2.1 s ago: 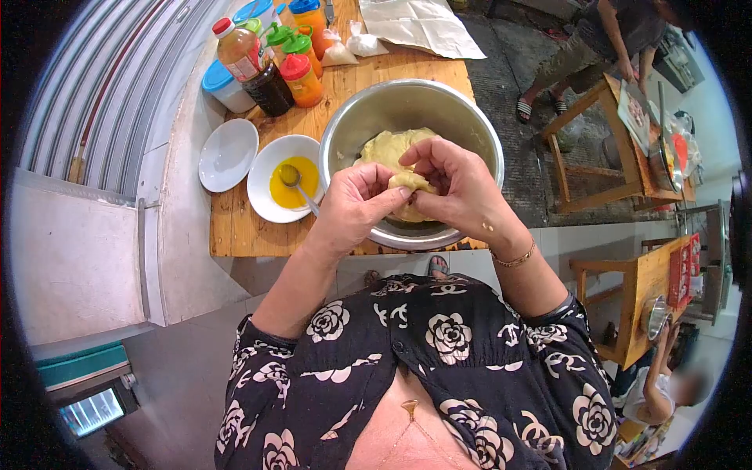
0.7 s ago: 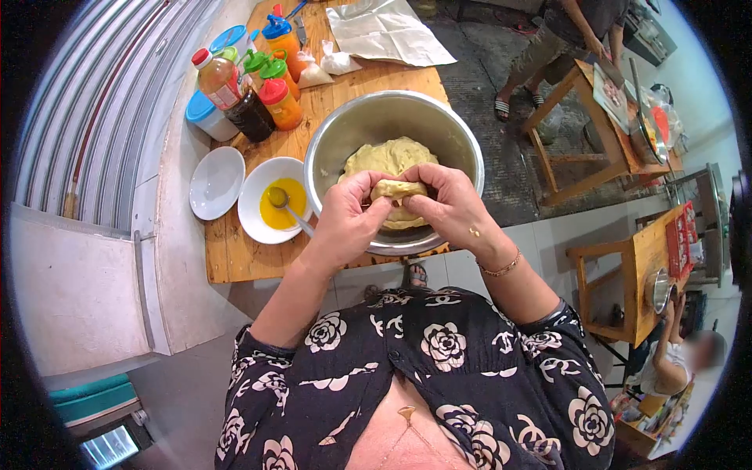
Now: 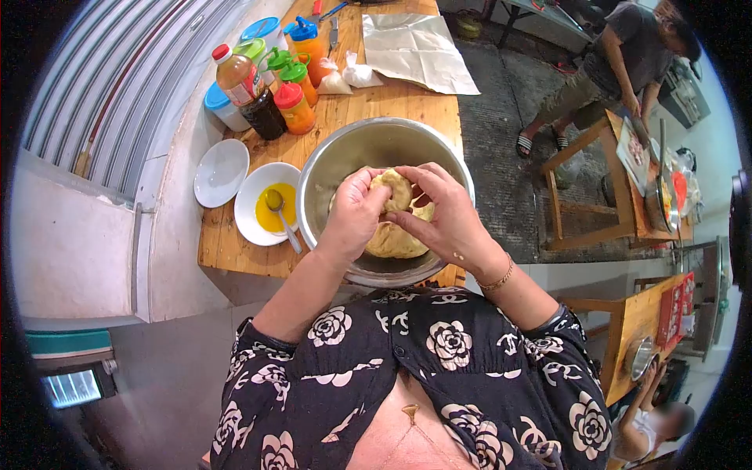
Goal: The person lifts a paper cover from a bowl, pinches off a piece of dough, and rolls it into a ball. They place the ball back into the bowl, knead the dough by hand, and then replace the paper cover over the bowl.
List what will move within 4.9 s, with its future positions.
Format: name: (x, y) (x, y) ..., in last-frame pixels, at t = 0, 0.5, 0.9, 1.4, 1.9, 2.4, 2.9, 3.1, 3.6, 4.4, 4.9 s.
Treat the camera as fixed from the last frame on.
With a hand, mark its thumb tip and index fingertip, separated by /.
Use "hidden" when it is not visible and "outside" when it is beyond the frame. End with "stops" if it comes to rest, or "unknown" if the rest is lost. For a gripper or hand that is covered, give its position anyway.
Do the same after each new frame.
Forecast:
small piece of dough: (392, 190) (370, 198) (377, 193) (385, 174) (375, 180) (376, 173) (366, 183) (369, 185) (368, 185) (374, 204) (371, 199)
left hand: (391, 192)/(397, 174) (378, 194)/(370, 177) (358, 180)/(368, 169) (359, 169)/(375, 161) (361, 169)/(371, 162) (344, 160)/(371, 156) (342, 158)/(381, 153) (344, 158)/(386, 155) (346, 157)/(385, 158) (343, 163)/(391, 177) (343, 160)/(391, 171)
right hand: (397, 213)/(400, 173) (390, 214)/(381, 180) (384, 212)/(385, 179) (387, 189)/(396, 168) (382, 201)/(386, 178) (379, 179)/(394, 178) (366, 211)/(375, 187) (367, 210)/(377, 188) (368, 214)/(378, 192) (388, 191)/(386, 168) (384, 206)/(376, 180)

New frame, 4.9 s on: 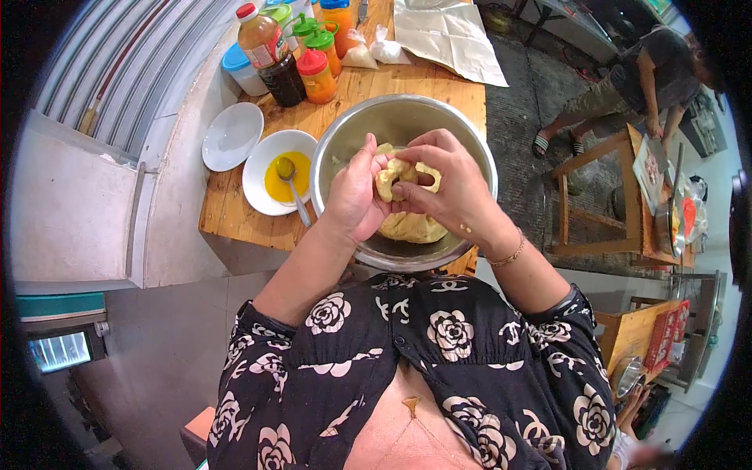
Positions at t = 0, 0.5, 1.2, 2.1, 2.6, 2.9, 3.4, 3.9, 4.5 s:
small piece of dough: (394, 177) (390, 190) (385, 167) (402, 165) hidden hidden hidden hidden hidden
large lump of yellow dough: (409, 216) (409, 216) (409, 216) (409, 216) (409, 216) (381, 194) (363, 181) (355, 191) (344, 161)
steel mixing bowl: (404, 183) (404, 183) (404, 183) (404, 183) (404, 183) (399, 183) (396, 179) (397, 182) (399, 168)
left hand: (369, 134)/(417, 152) (370, 136)/(418, 165) (372, 139)/(403, 137) (404, 170)/(412, 166) (332, 134)/(319, 120) (344, 122)/(338, 123) (340, 126)/(341, 121) stops
right hand: (407, 187)/(402, 159) (397, 196)/(390, 174) (396, 170)/(398, 150) (410, 172)/(401, 161) (419, 175)/(423, 171) (408, 208)/(422, 201) (393, 185)/(399, 184) (365, 143)/(397, 148) (374, 206)/(395, 149)

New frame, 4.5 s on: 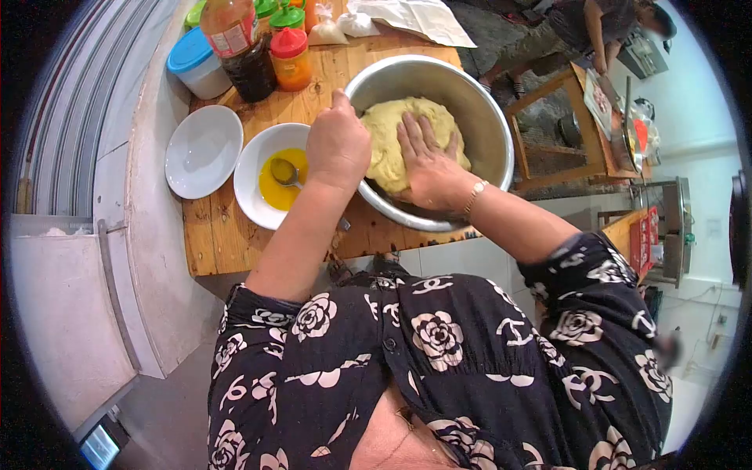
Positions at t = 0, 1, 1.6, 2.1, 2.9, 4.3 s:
large lump of yellow dough: (410, 146) (417, 161) (424, 154) (421, 158) (420, 162) (434, 155)
steel mixing bowl: (427, 143) (430, 157) stops
left hand: (350, 114)/(342, 105) (359, 109)/(350, 92) (357, 112)/(349, 93) (360, 112)/(353, 93) (353, 109)/(346, 91) (354, 107)/(345, 91)
right hand: (398, 188)/(407, 124) (437, 168)/(435, 163) (437, 178)/(440, 183) (422, 136)/(424, 139) (383, 147)/(391, 148) (384, 197)/(388, 204)

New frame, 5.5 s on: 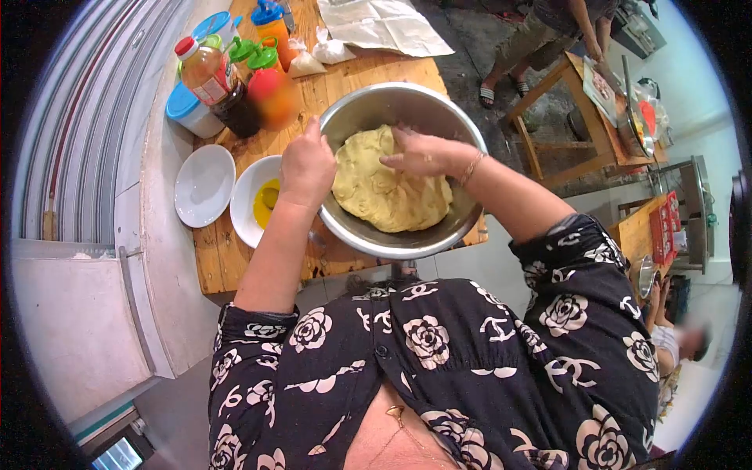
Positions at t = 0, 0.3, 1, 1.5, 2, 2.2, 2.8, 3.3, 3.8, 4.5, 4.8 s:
right hand: (384, 159)/(397, 130) (385, 152)/(380, 128) (427, 174)/(431, 170) (447, 204)/(447, 199) (395, 205)/(407, 212) (375, 228)/(380, 235) (352, 178)/(354, 178) (385, 231)/(380, 229) (364, 158)/(362, 151) (438, 124)/(428, 123) (460, 48)/(454, 47)

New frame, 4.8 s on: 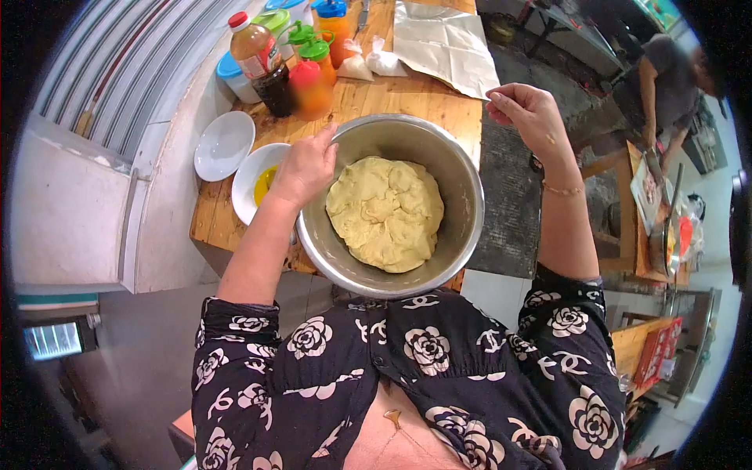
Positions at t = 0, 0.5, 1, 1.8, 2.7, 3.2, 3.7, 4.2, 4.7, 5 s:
steel mixing bowl: (390, 206) (389, 205) (389, 206) (348, 270) hidden hidden (364, 216) (389, 166) (399, 142) (399, 142)
sheet of brown paper: (444, 47) (443, 48) (495, 2) (386, 208) (368, 239) (384, 206) (378, 203) (392, 154) (397, 127) (398, 123)
left hand: (333, 146)/(333, 127) (333, 146)/(333, 126) (333, 140)/(329, 128) (156, 148)/(199, 105) (303, 176)/(270, 128) (339, 159)/(316, 145) (340, 156)/(320, 140) (338, 119)/(330, 109) (367, 162)/(350, 103) (317, 169)/(339, 148)
right hand: (493, 99)/(490, 97) (441, 80)/(441, 68) outside unknown

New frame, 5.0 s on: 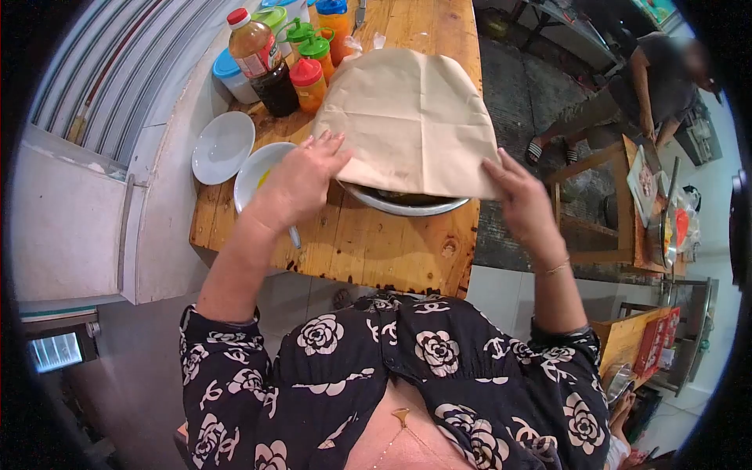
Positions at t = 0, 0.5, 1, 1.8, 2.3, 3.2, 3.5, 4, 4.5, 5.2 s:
sheet of brown paper: (408, 123) (430, 78) (415, 136) (411, 136) (414, 137) (411, 141) (413, 142) (415, 144) (409, 142) (409, 140)
left hand: (326, 171)/(347, 149) (311, 123)/(343, 86) (333, 206)/(343, 163) (405, 70)/(396, 61) (390, 64)/(376, 68) (365, 72)/(350, 84) (369, 69)/(355, 73) (363, 76)/(345, 71) (355, 107)/(325, 100) (381, 80)/(367, 67)
right hand: (502, 197)/(486, 160) (557, 133)/(540, 106) (488, 224)/(499, 181) (436, 73)/(435, 67) (447, 79)/(447, 86) (467, 92)/(462, 88) (464, 94)/(459, 92) (501, 91)/(494, 89) (482, 137)/(486, 120) (461, 101)/(468, 88)

